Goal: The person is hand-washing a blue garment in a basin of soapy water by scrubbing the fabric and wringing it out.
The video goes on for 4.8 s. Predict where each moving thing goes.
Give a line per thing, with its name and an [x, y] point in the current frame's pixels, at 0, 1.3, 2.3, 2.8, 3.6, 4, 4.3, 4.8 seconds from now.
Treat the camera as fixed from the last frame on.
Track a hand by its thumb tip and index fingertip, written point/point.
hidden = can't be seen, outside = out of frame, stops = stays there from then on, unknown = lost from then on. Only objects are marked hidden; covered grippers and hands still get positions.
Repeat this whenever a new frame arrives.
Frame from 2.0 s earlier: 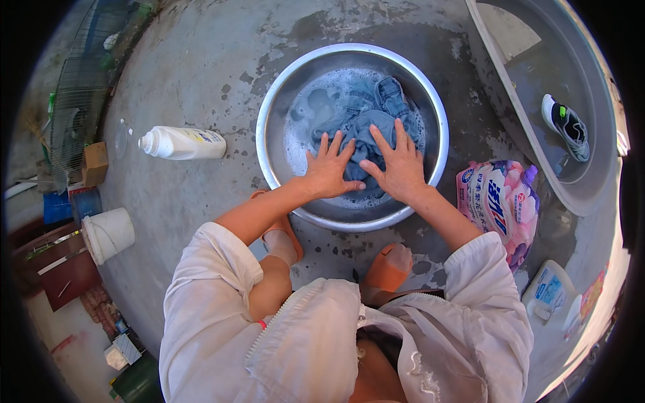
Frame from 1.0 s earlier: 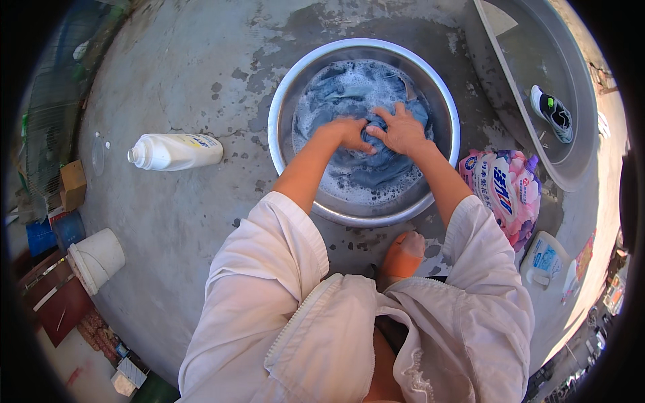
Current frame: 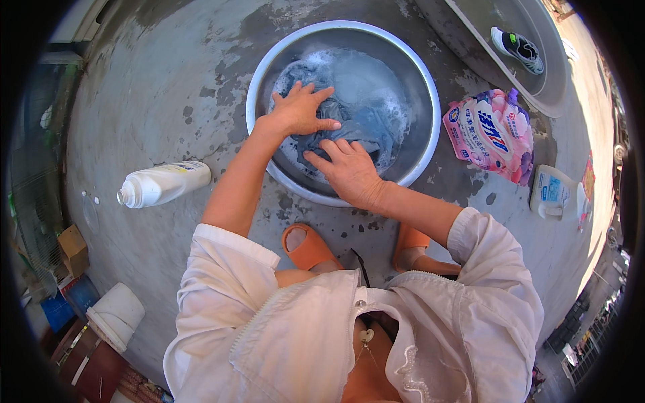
blue garment: [338, 121] [335, 121] [354, 118] [345, 121] [374, 113] [357, 109] [347, 123] [355, 121]
left hand: [338, 126]/[330, 89] [344, 117]/[317, 106] [358, 166]/[363, 114] [345, 160]/[339, 143] [365, 96]/[361, 79] [341, 152]/[341, 120] [340, 130]/[336, 115] [352, 97]/[340, 99]
right hand: [335, 176]/[314, 156] [343, 95]/[352, 100] [372, 133]/[380, 101] [346, 121]/[344, 113] [325, 138]/[320, 138] [348, 150]/[362, 122] [354, 120]/[359, 108] [380, 86]/[378, 92]

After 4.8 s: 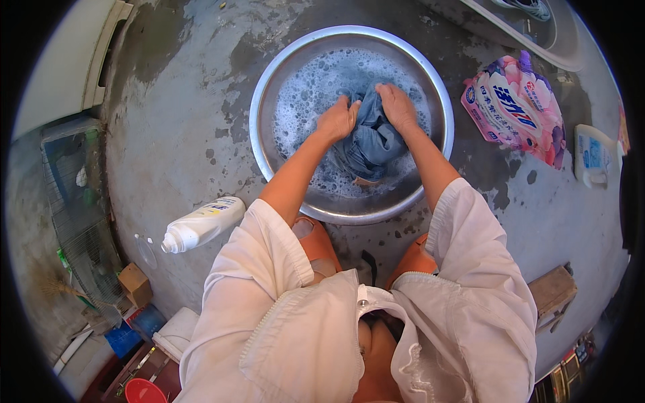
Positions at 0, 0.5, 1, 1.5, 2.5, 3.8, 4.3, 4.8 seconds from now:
blue garment: [368, 129] [346, 122] [368, 125] [363, 130] [353, 108] [359, 156] [365, 131] [357, 129]
left hand: [357, 104]/[348, 108] [255, 40]/[317, 42] [361, 152]/[343, 88] [374, 129]/[357, 91] [332, 79]/[338, 62] [371, 156]/[362, 111] [375, 139]/[358, 99] [334, 108]/[339, 95]
right hand: [380, 87]/[383, 92] [396, 13]/[349, 42] [387, 145]/[399, 108] [366, 107]/[378, 97] [385, 73]/[365, 84] [359, 120]/[370, 103] [375, 88]/[388, 84] [384, 98]/[384, 108]

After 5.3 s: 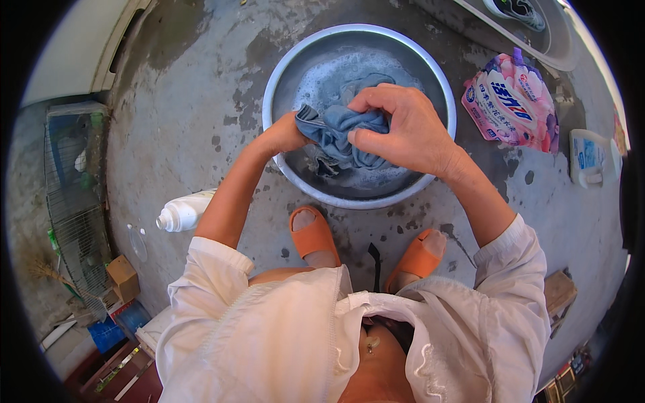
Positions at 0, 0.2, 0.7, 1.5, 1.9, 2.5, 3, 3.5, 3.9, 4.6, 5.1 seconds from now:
blue garment: [345, 126] [352, 132] [359, 122] [370, 124] [366, 102] [364, 114] [356, 96] [366, 112] [361, 117] [353, 110] [369, 64]
left hand: [322, 142]/[325, 120] [325, 148]/[329, 90] [370, 172]/[365, 121] [356, 103]/[339, 88] [354, 98]/[331, 87] [359, 115]/[328, 93] [339, 66]/[348, 50] [356, 151]/[357, 114] [365, 151]/[354, 120] [341, 118]/[334, 95] [357, 40]/[363, 11]
right hand: [363, 136]/[358, 118] [369, 168]/[360, 149] [369, 131]/[375, 112] [397, 91]/[390, 91] [378, 40]/[363, 35] [371, 137]/[378, 100] [418, 66]/[409, 75] [382, 116]/[395, 86] [355, 113]/[352, 102] [360, 77]/[363, 85] outside

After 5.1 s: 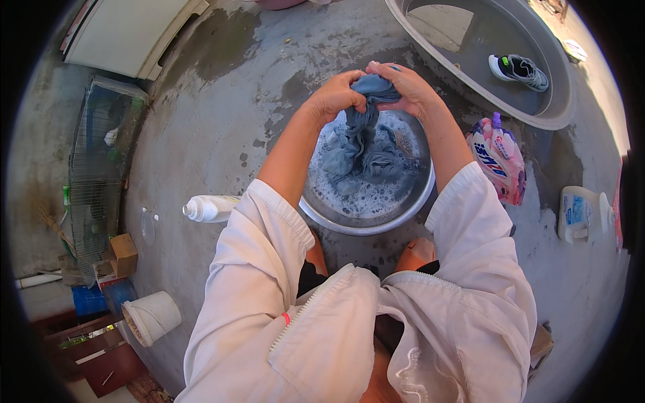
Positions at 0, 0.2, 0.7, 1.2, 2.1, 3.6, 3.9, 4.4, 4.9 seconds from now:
blue garment: [368, 126] [376, 137] [355, 133] [363, 145] [365, 143] [347, 122] [376, 141] [375, 138] [359, 140]
left hand: [361, 107]/[372, 83] [358, 96]/[355, 95] [329, 88]/[340, 87] [356, 113]/[360, 113] [352, 104]/[357, 105] [319, 70]/[335, 75] [370, 100]/[380, 102] [366, 104]/[380, 108] [345, 103]/[360, 101]
right hand: [373, 61]/[370, 71] [403, 68]/[400, 76] [353, 92]/[364, 90] [363, 99]/[373, 112] [383, 99]/[389, 110] [339, 87]/[346, 76] [380, 83]/[392, 90] [374, 86]/[386, 90] [358, 89]/[371, 88]

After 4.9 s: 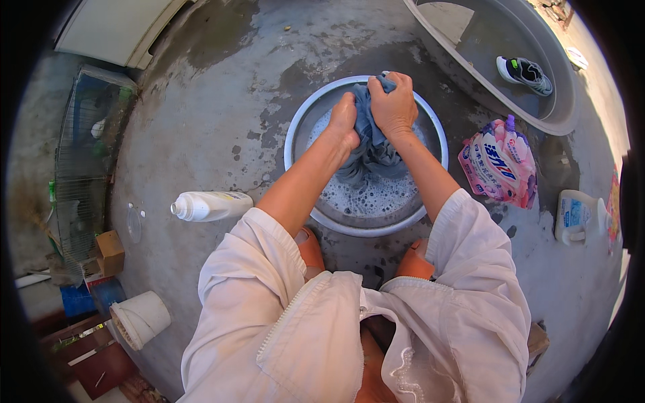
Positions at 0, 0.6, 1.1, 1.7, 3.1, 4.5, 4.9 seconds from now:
blue garment: [369, 133] [375, 117] [368, 140] [371, 132] [339, 111] [350, 132] [366, 132]
left hand: [354, 92]/[371, 92] [358, 128]/[372, 110] [350, 139]/[353, 131] [363, 101]/[366, 104] [340, 75]/[354, 81] [335, 94]/[349, 97] [348, 106]/[348, 117]
right hand: [371, 78]/[383, 78] [390, 69]/[383, 59] [399, 113]/[393, 107] [415, 116]/[422, 109] [326, 99]/[343, 102] [336, 77]/[346, 95] [396, 50]/[399, 73]

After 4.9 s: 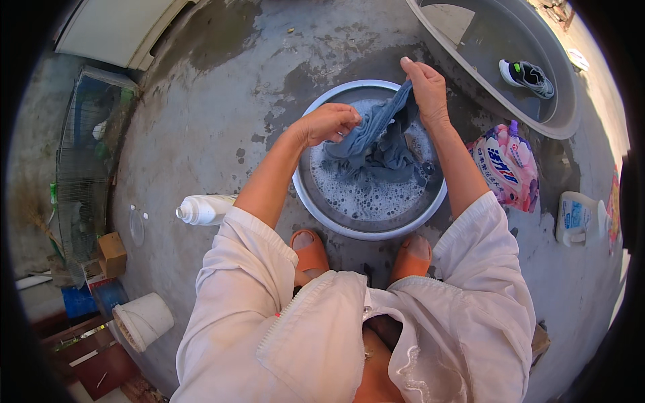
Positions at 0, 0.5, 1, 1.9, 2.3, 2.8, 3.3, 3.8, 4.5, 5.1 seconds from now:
blue garment: [375, 139] [372, 147] [366, 133] [365, 139] [382, 148] [380, 132] [367, 129] [365, 119] [356, 145] [389, 138]
left hand: [357, 113]/[357, 124] [362, 118]/[365, 119] [355, 94]/[364, 81] [352, 75]/[364, 85] [370, 99]/[382, 105] [378, 91]/[382, 101] [369, 100]/[371, 95] [335, 64]/[355, 68] [343, 77]/[356, 83] [383, 96]/[392, 102]
right hand: [405, 58]/[408, 81] [367, 109]/[377, 120] [374, 114]/[373, 98] [364, 82]/[371, 94] [383, 88]/[386, 99] [403, 75]/[401, 87] [382, 73]/[386, 85] [389, 83]/[364, 103] [350, 80]/[360, 90] [397, 79]/[400, 92]

